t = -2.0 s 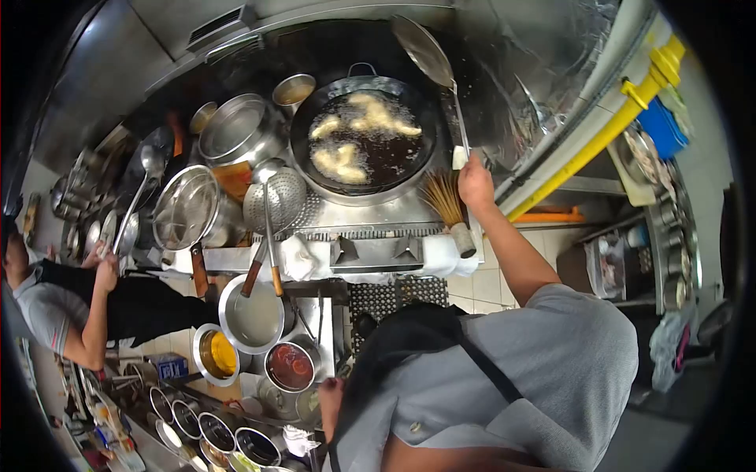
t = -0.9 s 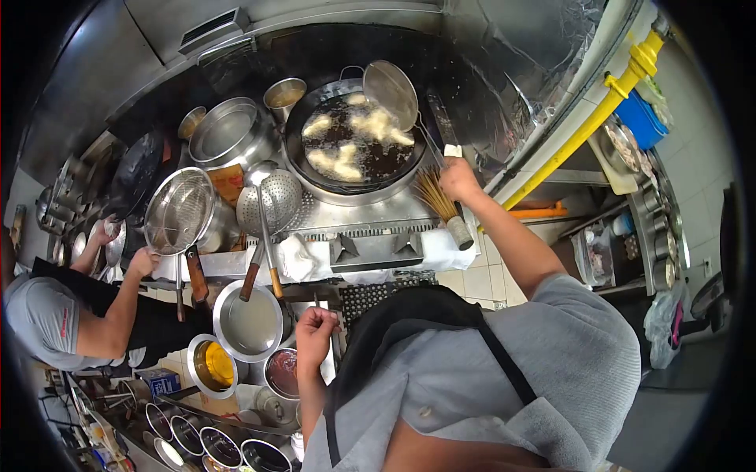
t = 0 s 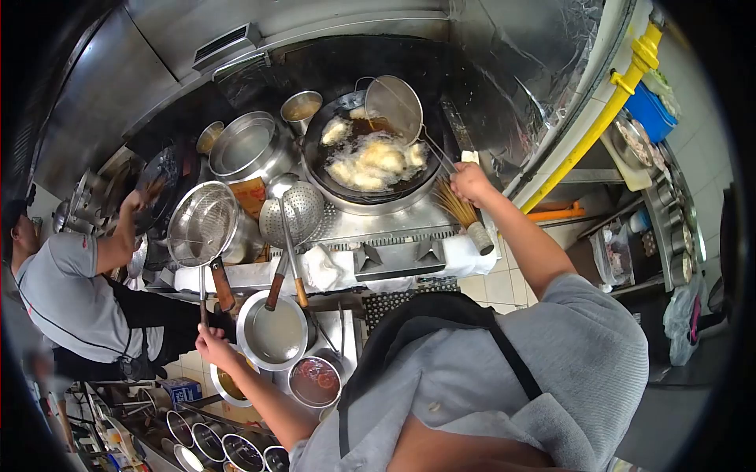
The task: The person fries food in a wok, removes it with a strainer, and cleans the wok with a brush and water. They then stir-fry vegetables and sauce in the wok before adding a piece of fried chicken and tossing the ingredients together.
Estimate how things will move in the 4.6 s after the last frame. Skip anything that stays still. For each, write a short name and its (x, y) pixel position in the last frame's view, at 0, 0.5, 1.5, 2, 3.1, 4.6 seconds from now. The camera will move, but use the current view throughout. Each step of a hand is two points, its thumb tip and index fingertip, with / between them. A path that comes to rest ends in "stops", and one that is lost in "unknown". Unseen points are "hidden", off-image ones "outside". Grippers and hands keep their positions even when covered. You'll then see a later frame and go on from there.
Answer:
fine mesh strainer with wire metal handle: (393, 110) (417, 131) (361, 134) (405, 102) (216, 202) hidden
mesh skimmer with wooden handle: (202, 223) (202, 223) (202, 223) (253, 163) (377, 166) (377, 166)
left hand: (200, 322)/(212, 328) (204, 281)/(227, 271) (205, 309)/(230, 297) (261, 260)/(260, 248) (313, 347)/(297, 341) outside
right hand: (455, 177)/(452, 167) (470, 193)/(469, 194) (445, 187)/(444, 189) (481, 179)/(475, 180) (272, 257)/(273, 257) outside

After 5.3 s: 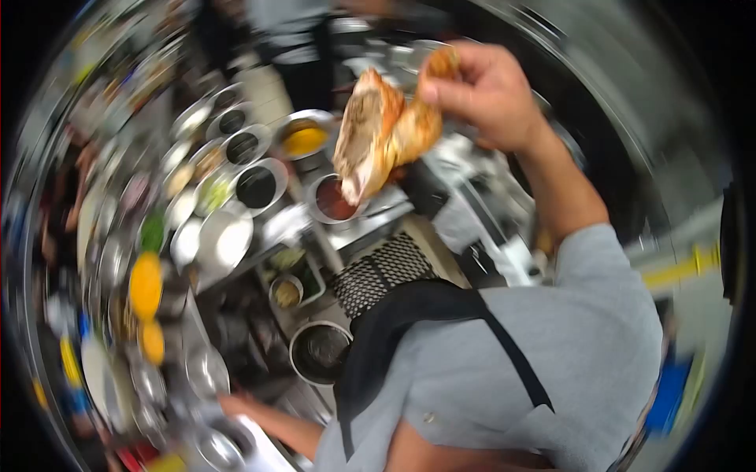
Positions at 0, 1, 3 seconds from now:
browned chicken leg quarter: (385, 130) (555, 153) (555, 153)
left hand: (227, 382)/(221, 389) (242, 360)/(247, 365) (87, 447)/(94, 458)
right hand: (422, 94)/(422, 91) (594, 90)/(595, 93) (466, 315)/(464, 306)

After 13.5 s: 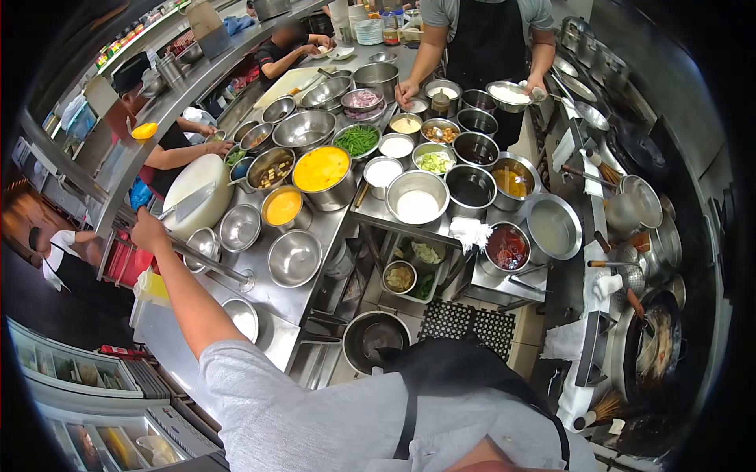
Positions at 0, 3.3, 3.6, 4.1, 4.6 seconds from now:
mesh skimmer with wooden handle: (650, 348) (650, 348) (650, 348) (651, 346) (661, 325)
long steel ladle with wooden grip: (641, 263) (646, 267) (689, 277) (679, 360) (668, 357)
left hand: (141, 203)/(147, 219) (543, 196)/(552, 170) (627, 286)/(639, 270) (636, 307)/(646, 302) (655, 297)/(665, 285)

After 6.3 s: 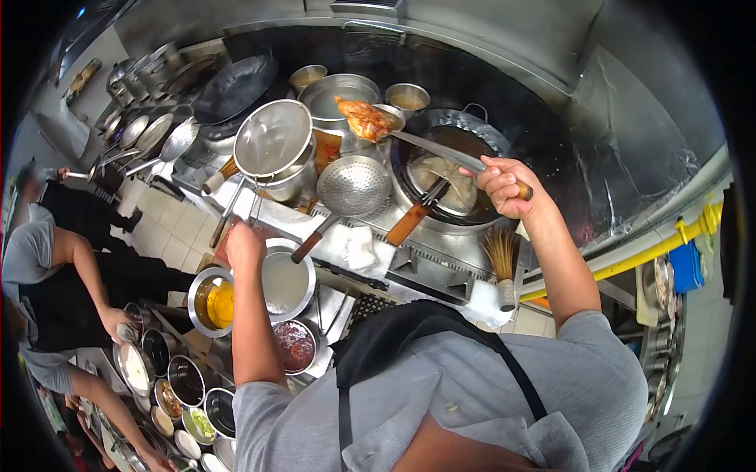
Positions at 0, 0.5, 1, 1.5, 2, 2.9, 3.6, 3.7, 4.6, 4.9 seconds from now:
fine mesh strainer with wire metal handle: (273, 138) (224, 119) (219, 112) (229, 119) (228, 95) (284, 138) (290, 133) stops
mesh skimmer with wooden handle: (444, 183) (444, 183) (444, 183) (444, 183) (444, 183) (444, 183) (463, 147) (452, 141) (458, 176) (452, 169)
long steel ladle with wooden grip: (385, 119) (288, 132) (272, 153) (262, 145) (269, 139) (453, 107) (541, 177) (534, 178) (504, 149) (489, 164)
browned chicken leg quarter: (363, 119) (278, 140) (271, 163) (270, 169) (270, 169) hidden hidden hidden hidden hidden
left hand: (258, 227)/(249, 230) (212, 215)/(207, 223) (204, 220)/(196, 221) (215, 225)/(209, 221) (216, 205)/(213, 210) (259, 222)/(247, 221) (423, 196)/(413, 194) (428, 194)/(423, 199) (425, 219)/(433, 225) (430, 218)/(432, 221)
right hand: (486, 156)/(468, 169) (381, 141)/(365, 158) (309, 144)/(315, 143) (333, 172)/(336, 170) (354, 190)/(347, 173) (492, 244)/(496, 231) (543, 267)/(540, 263) (540, 269)/(536, 263) (525, 268)/(527, 249) (522, 278)/(524, 260)

